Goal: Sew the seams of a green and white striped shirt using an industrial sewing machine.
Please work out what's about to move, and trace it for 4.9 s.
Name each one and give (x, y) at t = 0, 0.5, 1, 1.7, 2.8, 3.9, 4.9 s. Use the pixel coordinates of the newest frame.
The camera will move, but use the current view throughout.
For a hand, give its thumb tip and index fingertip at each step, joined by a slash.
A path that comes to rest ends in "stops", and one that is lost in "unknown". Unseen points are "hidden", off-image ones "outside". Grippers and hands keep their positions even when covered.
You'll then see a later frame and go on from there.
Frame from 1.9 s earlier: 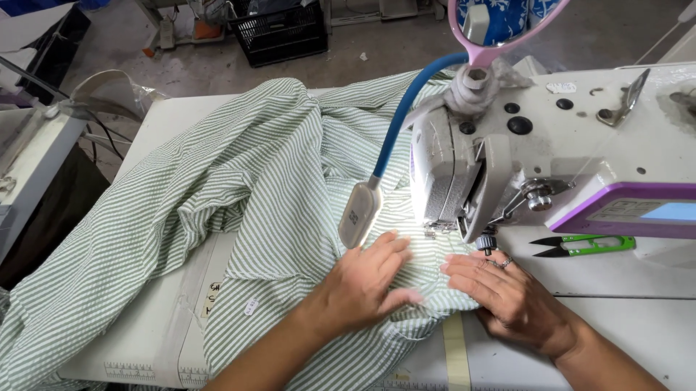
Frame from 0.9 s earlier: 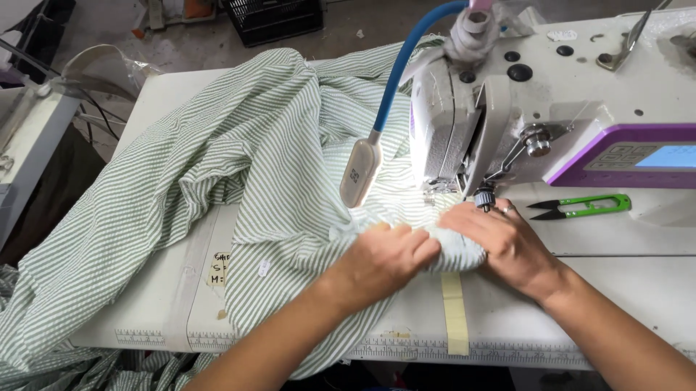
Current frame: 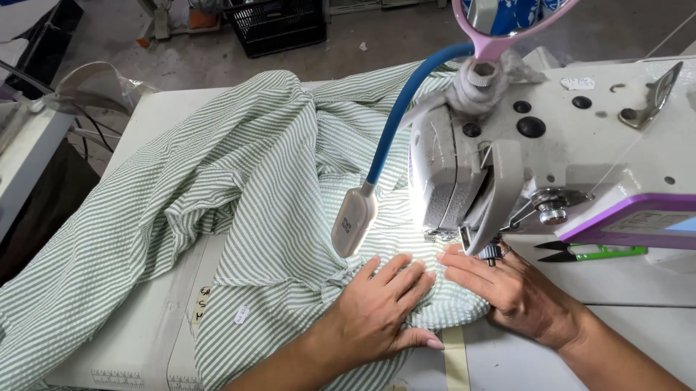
green and white striped shirt: (257, 212) (260, 208) (259, 207) (258, 220) (259, 209) (262, 198) (249, 222)
left hand: (444, 348)/(430, 276) (447, 333)/(435, 262) (446, 356)/(429, 278) (412, 272)/(414, 245) (421, 323)/(423, 264) (433, 288)/(419, 237) (421, 331)/(451, 298)
right hand: (506, 297)/(446, 267) (510, 266)/(450, 253) (469, 276)/(438, 267) (456, 266)/(461, 247) (497, 288)/(444, 268) (492, 260)/(443, 247) (463, 306)/(443, 286)

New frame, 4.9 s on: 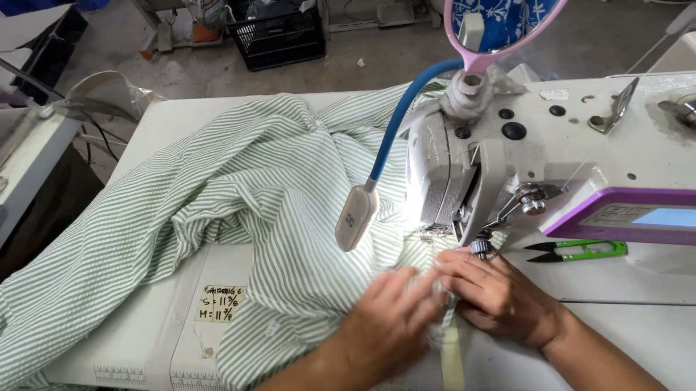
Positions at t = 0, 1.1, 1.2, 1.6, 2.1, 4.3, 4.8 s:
green and white striped shirt: (261, 215) (273, 204) (273, 203) (277, 199) (265, 217) (273, 242) (268, 237)
left hand: (420, 317)/(447, 284) (426, 286)/(419, 247) (427, 281)/(419, 243) (410, 275)/(405, 235) (440, 388)/outside unknown
right hand: (458, 298)/(440, 279) (492, 279)/(443, 262) (493, 270)/(443, 257) (487, 260)/(442, 246) (479, 296)/(438, 272) (451, 298)/(433, 281) (469, 338)/(461, 301)

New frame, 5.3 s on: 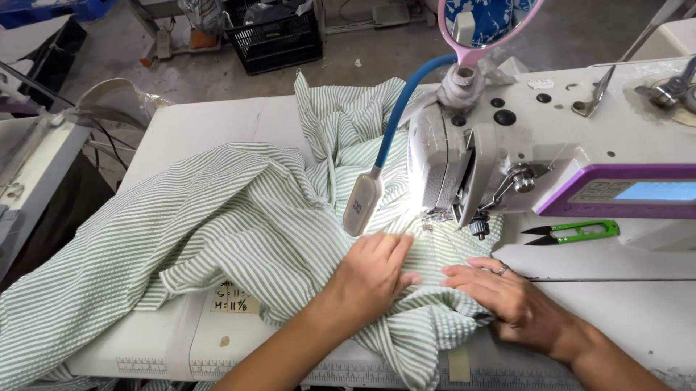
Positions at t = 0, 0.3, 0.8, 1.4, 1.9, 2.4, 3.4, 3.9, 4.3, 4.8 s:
green and white striped shirt: (266, 217) (266, 211) (264, 202) (265, 197) (263, 189) (260, 185) (265, 211) (266, 199) (269, 191) (271, 207)
left hand: (424, 281)/(412, 244) (404, 276)/(379, 257) (407, 264)/(409, 243) (399, 252)/(404, 234) (391, 241)/(399, 214) (384, 230)/(394, 204) (416, 291)/(416, 257) (399, 277)/(407, 251) (393, 260)/(400, 230) (397, 303)/(399, 293)
right hand: (497, 309)/(445, 290) (498, 302)/(445, 290) (482, 299)/(441, 292) (489, 286)/(438, 274) (491, 280)/(432, 253) (489, 272)/(431, 245) (494, 307)/(440, 283) (486, 303)/(444, 281) (490, 275)/(444, 265) (468, 280)/(447, 254)

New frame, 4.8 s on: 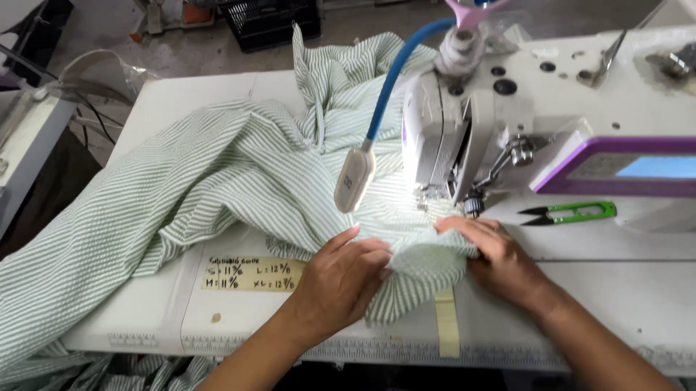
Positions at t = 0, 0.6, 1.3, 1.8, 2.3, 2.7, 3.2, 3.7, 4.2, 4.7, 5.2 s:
green and white striped shirt: (259, 176) (256, 202) (256, 203) (257, 194) (256, 192) (255, 190) (254, 193) (254, 185) (258, 178) (257, 172) (256, 161)
left hand: (386, 274)/(388, 264) (383, 263)/(402, 226) (434, 339)/(431, 252) (379, 229)/(376, 217) (391, 235)/(374, 222) (402, 229)/(395, 229) (418, 268)/(418, 267) (400, 264)/(415, 258) (385, 261)/(413, 248) (375, 240)/(411, 230) (375, 224)/(403, 212)
right hand: (461, 254)/(441, 228) (443, 244)/(436, 226) (446, 260)/(437, 246) (447, 245)/(436, 224) (448, 243)/(445, 239) (443, 244)/(439, 235) (479, 288)/(445, 279) (470, 281)/(434, 275) (476, 281)/(434, 267) (469, 250)/(428, 247) (460, 232)/(423, 226)

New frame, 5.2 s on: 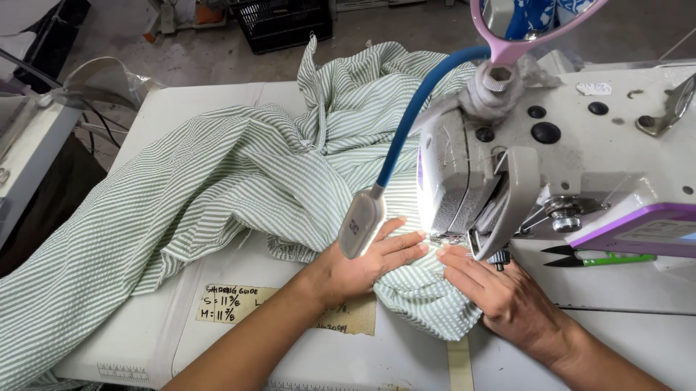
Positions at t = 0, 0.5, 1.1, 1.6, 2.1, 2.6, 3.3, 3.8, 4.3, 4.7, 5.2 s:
left hand: (390, 260)/(422, 249) (388, 267)/(419, 240) (403, 294)/(431, 267) (390, 279)/(419, 250) (405, 272)/(426, 264) (457, 385)/(459, 340) (416, 281)/(407, 272) (400, 258)/(403, 239) (411, 295)/(419, 282) (393, 282)/(436, 276) (434, 285)/(428, 281)
right hand: (488, 278)/(445, 268) (499, 269)/(447, 257) (497, 303)/(455, 288) (498, 278)/(451, 271) (482, 279)/(468, 255) (470, 314)/(449, 301) (475, 305)/(458, 306) (467, 284)/(449, 282) (482, 277)/(456, 259) (462, 296)/(453, 273) (467, 299)/(455, 288)

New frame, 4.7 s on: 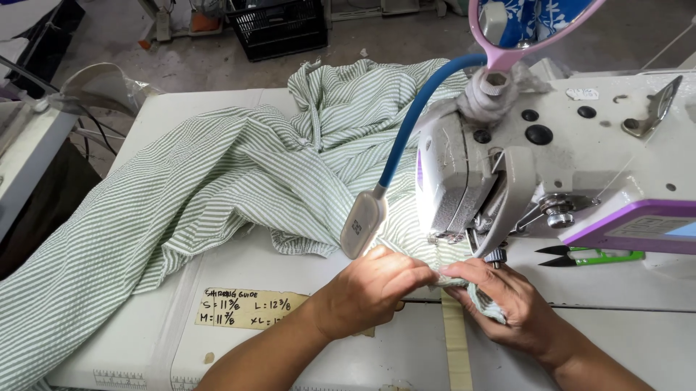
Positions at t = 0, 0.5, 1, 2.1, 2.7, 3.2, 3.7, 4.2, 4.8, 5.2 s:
green and white striped shirt: (261, 191) (265, 189) (262, 191) (263, 189) (260, 189) (263, 186) (265, 182) stops
left hand: (390, 281)/(432, 274) (430, 282)/(425, 278) (441, 317)/(421, 323) (443, 294)/(423, 302) (436, 267)/(424, 269) (414, 268)/(430, 251) (417, 267)/(429, 248) (424, 253)/(428, 240) (426, 257)/(426, 242) (427, 258)/(426, 243)
right hand: (458, 294)/(448, 272) (462, 296)/(451, 286) (462, 312)/(443, 300) (479, 287)/(446, 283) (473, 262)/(442, 257) (464, 268)/(449, 254) (470, 257)/(453, 249) (476, 262)/(486, 257) (515, 264)/(497, 260) (475, 256)/(481, 248)

